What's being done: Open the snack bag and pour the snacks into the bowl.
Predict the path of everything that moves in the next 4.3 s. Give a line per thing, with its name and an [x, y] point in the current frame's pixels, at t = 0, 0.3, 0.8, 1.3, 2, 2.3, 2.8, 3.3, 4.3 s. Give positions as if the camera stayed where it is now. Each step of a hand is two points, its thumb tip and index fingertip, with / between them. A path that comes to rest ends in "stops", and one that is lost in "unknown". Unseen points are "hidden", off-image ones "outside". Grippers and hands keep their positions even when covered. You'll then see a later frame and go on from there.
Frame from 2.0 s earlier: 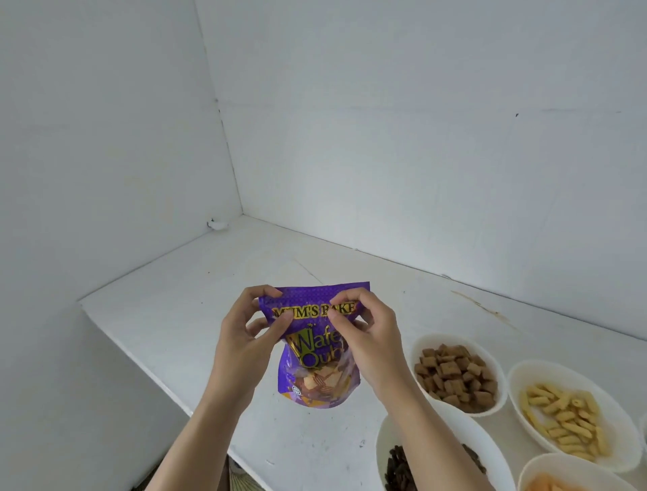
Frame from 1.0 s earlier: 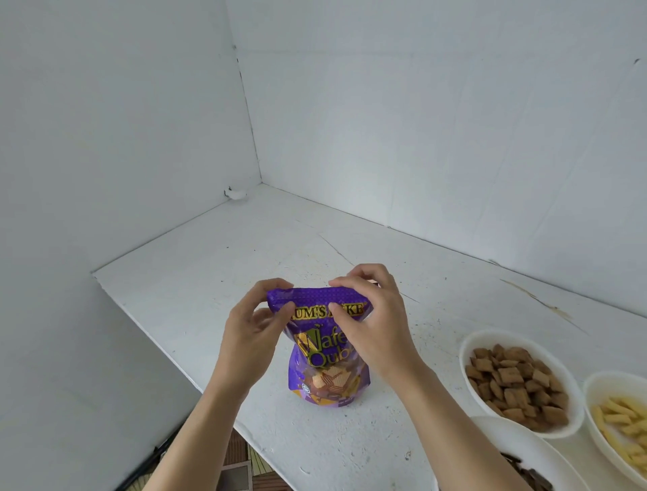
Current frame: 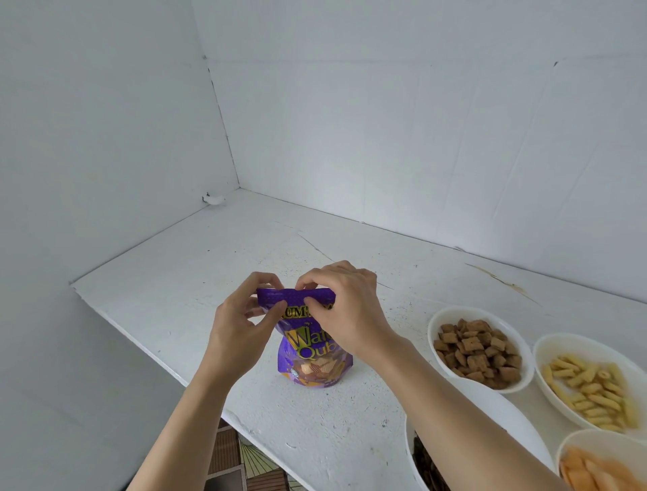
left hand: [280, 304]/[280, 293] [281, 306]/[283, 295] [280, 308]/[283, 294] [281, 307]/[282, 294] [280, 308]/[287, 296] [281, 305]/[286, 299] [283, 287]/[289, 293] [284, 290]/[290, 303] [302, 307]/[327, 308]
right hand: [306, 293]/[298, 286] [306, 293]/[296, 288] [302, 294]/[292, 288] [298, 296]/[294, 291] [297, 300]/[290, 290] [295, 298]/[286, 293] [302, 293]/[295, 294] [300, 298]/[309, 291] [311, 312]/[321, 296]

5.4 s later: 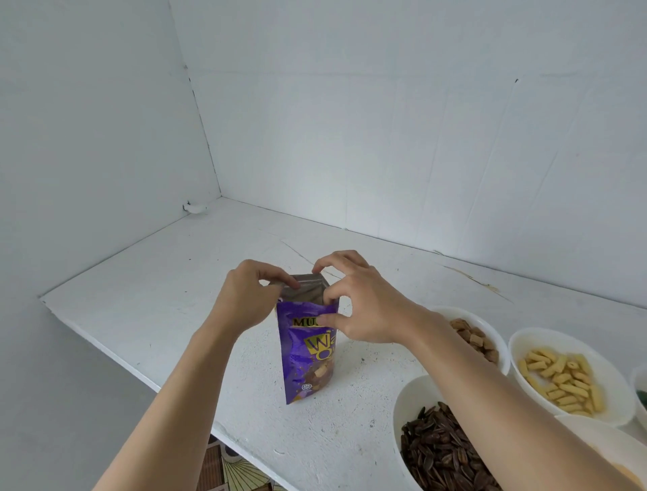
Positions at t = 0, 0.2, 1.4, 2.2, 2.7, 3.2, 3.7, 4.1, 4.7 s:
purple wafer snack bag: [306, 339] [311, 338] [330, 345] [420, 301] [633, 301] outside outside outside outside
left hand: [270, 286]/[298, 289] [284, 289]/[311, 287] [292, 292]/[308, 290] [401, 228]/[408, 215] [598, 330]/[569, 257] outside outside outside outside
right hand: [314, 322]/[328, 319] [313, 325]/[324, 319] [340, 327]/[347, 321] [437, 263]/[449, 269] outside outside outside outside outside

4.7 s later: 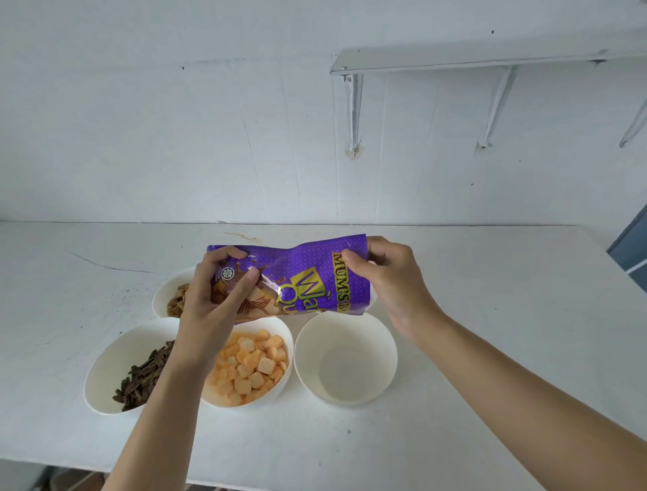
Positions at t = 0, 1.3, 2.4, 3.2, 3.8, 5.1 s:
purple wafer snack bag: [294, 279] [284, 297] [297, 320] [298, 296] [303, 300] [321, 278]
left hand: [252, 273]/[245, 258] [235, 264]/[225, 252] [285, 275]/[277, 256] [302, 242]/[290, 216] [309, 241]/[301, 214] [323, 245]/[332, 194]
right hand: [345, 254]/[340, 256] [346, 279]/[352, 283] [338, 324]/[351, 315] [345, 307]/[356, 300] [343, 313]/[359, 307] [329, 289]/[362, 276]

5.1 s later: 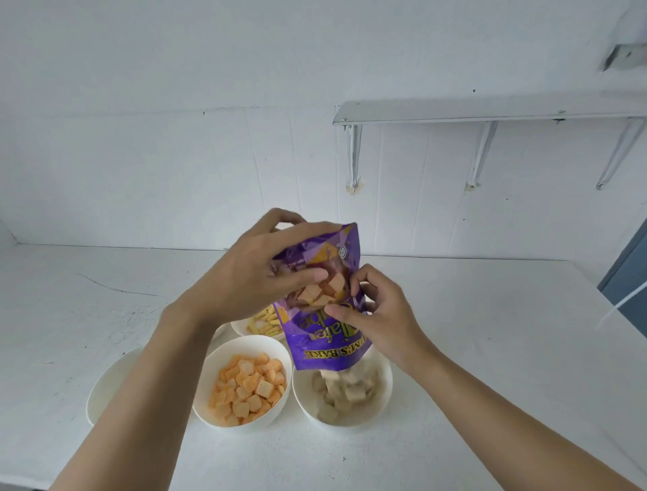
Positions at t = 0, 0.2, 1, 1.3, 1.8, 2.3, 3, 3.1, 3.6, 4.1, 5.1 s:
purple wafer snack bag: [320, 300] [323, 272] [329, 307] [334, 307] [335, 324] [336, 317] [326, 302] [328, 294] [325, 295] [305, 311] outside
left hand: [322, 269]/[331, 225] [309, 250]/[309, 203] [315, 266]/[317, 243] [315, 267]/[313, 240] [329, 287]/[337, 253] [317, 267]/[320, 248] [302, 249]/[290, 227] [304, 255]/[285, 218] [302, 308]/[308, 308] [251, 321]/[255, 316] outside
right hand: [327, 310]/[358, 300] [334, 281]/[364, 273] [338, 319]/[369, 306] [341, 309]/[368, 302] [345, 305]/[366, 303] [342, 294]/[364, 293] [332, 322]/[362, 318] [335, 317]/[364, 317] [345, 310]/[356, 293] [341, 290]/[340, 297] outside

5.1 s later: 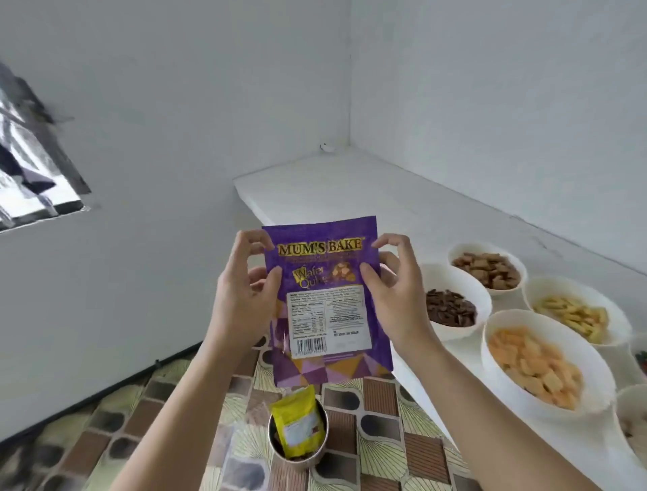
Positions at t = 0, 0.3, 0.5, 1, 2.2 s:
purple wafer snack bag: [326, 301] [270, 302] [268, 319] [287, 382] [296, 423]
left hand: [274, 265]/[271, 247] [231, 291]/[228, 270] [234, 309]/[232, 299] [261, 377]/[268, 366] [280, 409]/[285, 403]
right hand: [365, 262]/[375, 249] [295, 277]/[292, 258] [291, 298]/[282, 286] [306, 361]/[295, 359] [306, 405]/[300, 402]

